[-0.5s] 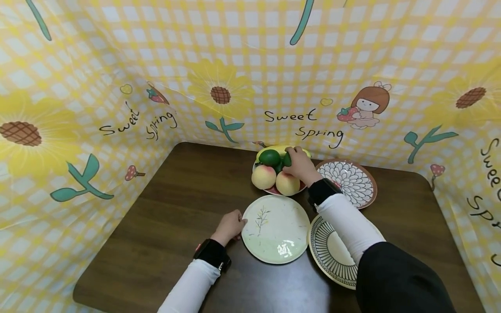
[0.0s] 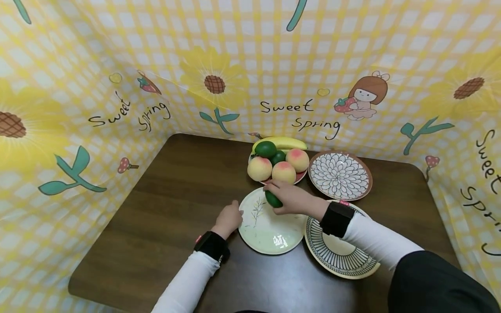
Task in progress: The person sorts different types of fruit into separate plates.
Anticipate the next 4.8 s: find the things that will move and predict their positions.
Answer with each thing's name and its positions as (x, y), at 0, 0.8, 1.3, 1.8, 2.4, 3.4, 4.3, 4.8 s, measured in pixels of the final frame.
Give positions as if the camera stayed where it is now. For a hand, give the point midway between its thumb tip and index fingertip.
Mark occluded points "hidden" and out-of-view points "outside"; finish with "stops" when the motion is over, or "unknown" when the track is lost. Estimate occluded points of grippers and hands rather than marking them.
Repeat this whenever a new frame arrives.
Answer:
green lime: (273, 198) (288, 203) stops
green lime: (265, 150) (265, 150) (261, 149) (261, 150) (262, 209) (265, 200) stops
right hand: (262, 198) (261, 171) (247, 146) (249, 147) (251, 212) (268, 154) (262, 161) (268, 150)

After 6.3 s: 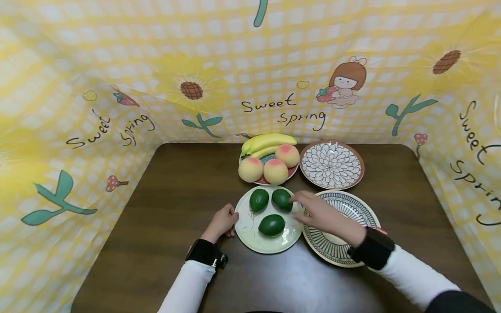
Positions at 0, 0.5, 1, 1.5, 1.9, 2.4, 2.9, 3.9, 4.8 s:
yellow-pink peach: (250, 170) (250, 170) (250, 170) (250, 170) (254, 170) (253, 166) (303, 157) (364, 225) (358, 226)
left hand: (229, 215) (229, 216) (227, 212) (248, 163) (253, 167) (251, 163) (301, 157) (360, 226) (363, 204)
right hand: (285, 208) (370, 218) (364, 222) stops

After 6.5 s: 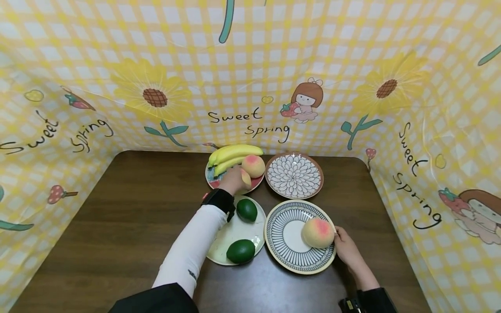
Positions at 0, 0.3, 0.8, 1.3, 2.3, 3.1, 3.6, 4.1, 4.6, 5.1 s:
yellow-pink peach: (243, 179) (250, 181) (293, 213) (298, 221) (294, 220) stops
yellow-pink peach: (253, 166) (253, 166) (253, 166) (253, 166) (253, 166) (253, 166) (255, 171) (257, 168) (277, 191) (301, 249)
left hand: (237, 177) (244, 179) (288, 212) (291, 221) (293, 214) (250, 162) (252, 169) (254, 167) (276, 191) (300, 251)

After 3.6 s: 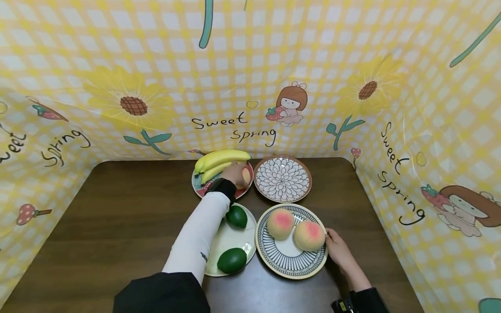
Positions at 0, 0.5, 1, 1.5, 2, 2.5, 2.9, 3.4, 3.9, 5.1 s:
yellow-pink peach: (243, 177) (245, 172) (266, 196) (293, 253) stops
yellow banana: (221, 156) (221, 156) (221, 156) (221, 156) (221, 156) (221, 156) (221, 156) (228, 156) (228, 158) (285, 175)
left hand: (240, 174) (242, 172) (265, 196) (292, 255) (295, 258) (267, 203) (203, 150) (216, 155) (218, 157) (273, 176)
right hand: (314, 230) (315, 230) (314, 228) (315, 228) (315, 228) (317, 215) (303, 188) (296, 186) stops

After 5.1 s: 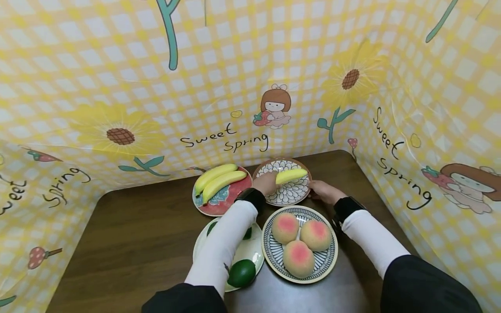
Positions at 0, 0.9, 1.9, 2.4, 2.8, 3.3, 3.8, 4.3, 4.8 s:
yellow banana: (222, 182) (222, 182) (222, 182) (224, 181) (238, 173) (255, 164) (277, 172) (280, 175) (277, 177)
left hand: (271, 180) (276, 185) (211, 179) (217, 186) unknown

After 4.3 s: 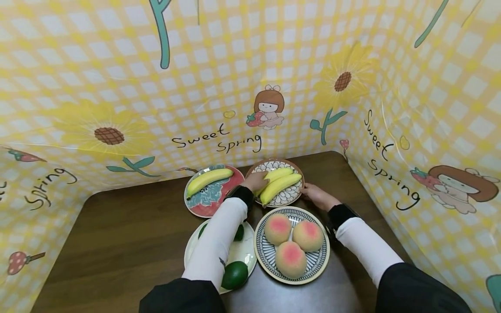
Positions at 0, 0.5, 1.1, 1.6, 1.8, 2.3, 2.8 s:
yellow banana: (208, 177) (208, 177) (208, 177) (215, 178) (214, 180) (241, 159) (265, 165)
left hand: (261, 174) (254, 162) (201, 171) (206, 183) (204, 181) (231, 163) (255, 166)

